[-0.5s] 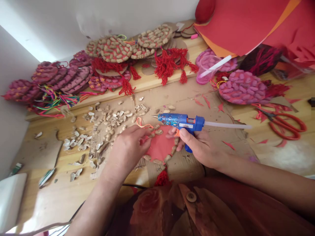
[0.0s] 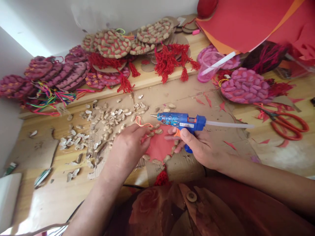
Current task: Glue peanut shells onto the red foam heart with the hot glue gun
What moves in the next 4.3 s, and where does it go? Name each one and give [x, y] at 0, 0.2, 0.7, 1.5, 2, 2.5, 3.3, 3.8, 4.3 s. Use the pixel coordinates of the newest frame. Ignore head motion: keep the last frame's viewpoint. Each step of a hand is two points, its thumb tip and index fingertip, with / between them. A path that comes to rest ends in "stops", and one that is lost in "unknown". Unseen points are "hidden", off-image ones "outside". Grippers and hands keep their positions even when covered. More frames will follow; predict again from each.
left hand: [148, 135]/[150, 133] [148, 136]/[150, 134] [147, 136]/[149, 135] [139, 137]/[147, 133] [141, 147]/[155, 133] [142, 150]/[155, 135] [151, 146]/[153, 136] [152, 147]/[151, 139] [111, 144]/[119, 136]
right hand: [180, 129]/[170, 130] [179, 128]/[170, 129] [178, 129]/[168, 127] [178, 129]/[169, 126] [178, 130]/[170, 128] [177, 130]/[168, 128] [177, 129]/[172, 131] [174, 125]/[173, 129] unknown

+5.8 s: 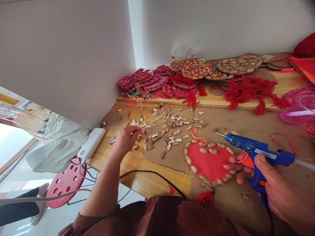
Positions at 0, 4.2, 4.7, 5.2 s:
left hand: [139, 131]/[142, 130] [146, 142]/[145, 141] [164, 153]/[165, 152] [136, 136]/[139, 133]
right hand: [247, 152]/[242, 158] [250, 152]/[239, 155] [253, 148]/[250, 161] unknown

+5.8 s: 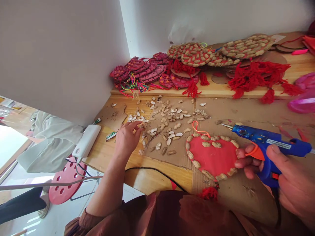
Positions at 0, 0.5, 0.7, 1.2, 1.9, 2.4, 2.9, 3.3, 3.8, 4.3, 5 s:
left hand: [141, 128]/[142, 122] [134, 128]/[136, 126] [136, 130]/[138, 129] [142, 134]/[142, 133] [172, 142]/[171, 140] [161, 141]/[158, 143] [169, 145]/[171, 143] [176, 139]/[177, 137] [181, 149]/[176, 151] [179, 148]/[182, 149] [181, 148]/[181, 149]
right hand: [257, 145]/[248, 150] [259, 144]/[248, 151] [258, 145]/[247, 151] [259, 145]/[248, 150] [264, 144]/[247, 152] [265, 145]/[248, 152] stops

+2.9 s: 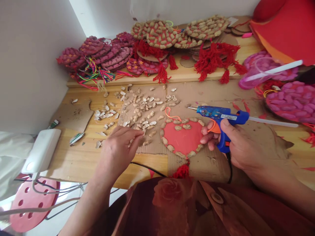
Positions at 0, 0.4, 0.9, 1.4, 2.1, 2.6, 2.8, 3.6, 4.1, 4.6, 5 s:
blue hot glue gun: [223, 115] [223, 115] [224, 115] [223, 114] [224, 115] [226, 115] [228, 115] [234, 140] [235, 141] [232, 141] [232, 140]
peanut shell half: hidden [153, 133] [154, 137] [156, 137] [157, 136] [161, 135] [163, 135] [174, 134] [179, 136] stops
left hand: [141, 136]/[144, 134] [149, 128]/[151, 126] [155, 138]/[151, 140] [153, 137]/[156, 137] [155, 136]/[156, 138] [155, 137]/[154, 138] [154, 136]/[153, 137] [175, 135]/[167, 142] [181, 137]/[173, 143] [181, 138]/[175, 143] [181, 138]/[176, 143]
right hand: [219, 119]/[209, 127] [221, 119]/[210, 130] [220, 118]/[209, 128] [220, 119]/[209, 128] [221, 118]/[209, 129] [225, 118]/[213, 130] [226, 119]/[214, 130] [243, 153]/[216, 162] [242, 152]/[226, 168] [238, 155]/[220, 167] [240, 154]/[222, 168]

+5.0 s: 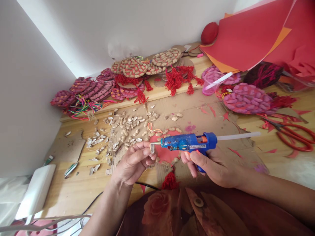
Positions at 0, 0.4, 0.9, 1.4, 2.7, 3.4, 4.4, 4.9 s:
blue hot glue gun: [190, 143] [189, 142] [189, 142] [188, 143] [188, 145] [193, 125] [190, 125] [190, 125]
peanut shell half: [152, 149] [151, 149] [150, 148] [147, 143] [148, 141] [139, 138] [170, 140] [170, 140]
left hand: [151, 150]/[152, 154] [150, 150]/[152, 155] [149, 149]/[150, 155] [146, 145]/[148, 148] [148, 143]/[148, 148] [142, 142]/[142, 143] [167, 141]/[169, 141] [166, 141]/[169, 141]
right hand: [191, 153]/[190, 167] [189, 151]/[190, 167] [188, 151]/[190, 167] [187, 153]/[193, 171] [185, 155]/[194, 173] [191, 132]/[187, 144] [187, 132]/[188, 142] [187, 131]/[186, 140]

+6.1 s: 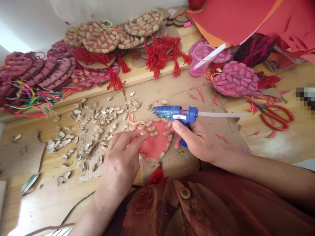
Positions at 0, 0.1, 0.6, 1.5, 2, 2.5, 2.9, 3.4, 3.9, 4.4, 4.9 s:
blue hot glue gun: [177, 113] [177, 114] [175, 118] [167, 123] [166, 122] [176, 116] [174, 115] stops
left hand: [137, 144]/[149, 137] [139, 148]/[151, 138] [154, 150]/[155, 134] [158, 150]/[154, 134] [157, 150]/[154, 133] [98, 151]/[102, 147] [101, 149]/[102, 143] [94, 150]/[95, 152] [92, 159]/[96, 158] [100, 166]/[107, 156] [112, 169]/[113, 170]
right hand: [173, 122]/[170, 130] [173, 122]/[169, 129] [171, 127]/[167, 133] [165, 133]/[164, 138] [163, 131]/[163, 135] [171, 124]/[168, 130] [168, 123]/[169, 129] [169, 123]/[167, 129] stops

